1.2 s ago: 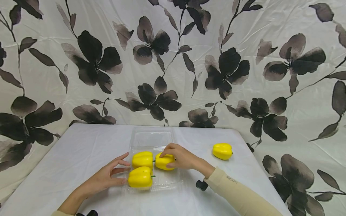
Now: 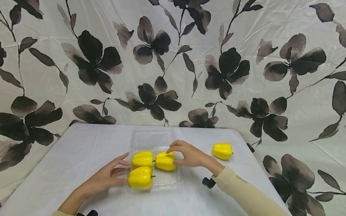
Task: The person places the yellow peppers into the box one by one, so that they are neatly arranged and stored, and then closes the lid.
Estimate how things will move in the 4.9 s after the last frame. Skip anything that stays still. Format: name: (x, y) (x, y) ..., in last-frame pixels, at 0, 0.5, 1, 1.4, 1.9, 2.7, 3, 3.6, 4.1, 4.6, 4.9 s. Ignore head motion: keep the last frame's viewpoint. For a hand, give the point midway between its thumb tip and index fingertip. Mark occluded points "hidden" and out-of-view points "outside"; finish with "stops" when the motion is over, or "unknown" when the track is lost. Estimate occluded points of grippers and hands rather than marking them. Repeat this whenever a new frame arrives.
yellow bell pepper: (222, 151) (222, 151) (222, 151) (222, 151) (223, 151) (223, 151) (222, 151) (222, 151) (217, 151) (206, 151) (199, 153)
right hand: (166, 157) (180, 152) (199, 149) (208, 148) (214, 150) (216, 151) (215, 151) (215, 151) (210, 151) (199, 151) (193, 153)

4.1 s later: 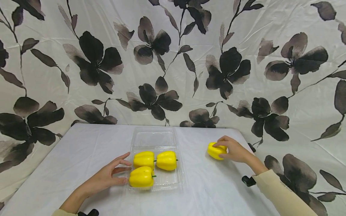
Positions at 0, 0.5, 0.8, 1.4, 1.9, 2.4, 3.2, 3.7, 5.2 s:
yellow bell pepper: (217, 151) (206, 151) (199, 152) (184, 157) (176, 161) (170, 169) (168, 174) stops
right hand: (211, 151) (200, 151) (194, 153) (180, 158) (172, 162) (166, 169) (164, 175) stops

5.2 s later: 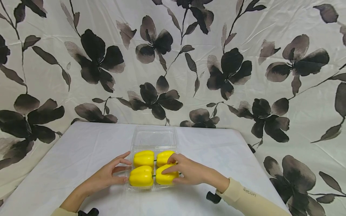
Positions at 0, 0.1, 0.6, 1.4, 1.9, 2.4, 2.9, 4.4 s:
right hand: (163, 176) (163, 176) (163, 177) (163, 177) (163, 177) (164, 176) (163, 177) (170, 144)

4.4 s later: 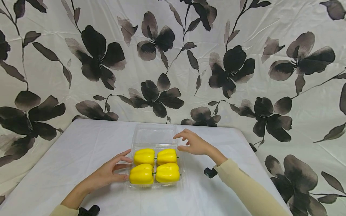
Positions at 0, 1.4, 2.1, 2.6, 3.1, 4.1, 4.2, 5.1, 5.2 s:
right hand: (171, 143) (172, 133) (171, 133) (172, 130) (173, 129) (174, 129) stops

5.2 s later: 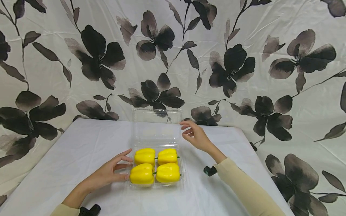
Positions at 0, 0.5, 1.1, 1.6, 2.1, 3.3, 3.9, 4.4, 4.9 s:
clear plastic box with hinged lid: (156, 152) (157, 153) (157, 154) (157, 155) (157, 157) (156, 162) (157, 164) stops
right hand: (176, 129) (179, 129) (179, 129) (179, 132) (180, 136) (181, 146) (181, 151) (182, 156) (182, 161)

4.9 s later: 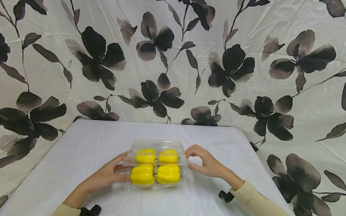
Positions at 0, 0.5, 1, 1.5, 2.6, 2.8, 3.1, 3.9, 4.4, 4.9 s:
right hand: (182, 161) (182, 165) (183, 168) (182, 166) (179, 166) (179, 166) (179, 167) stops

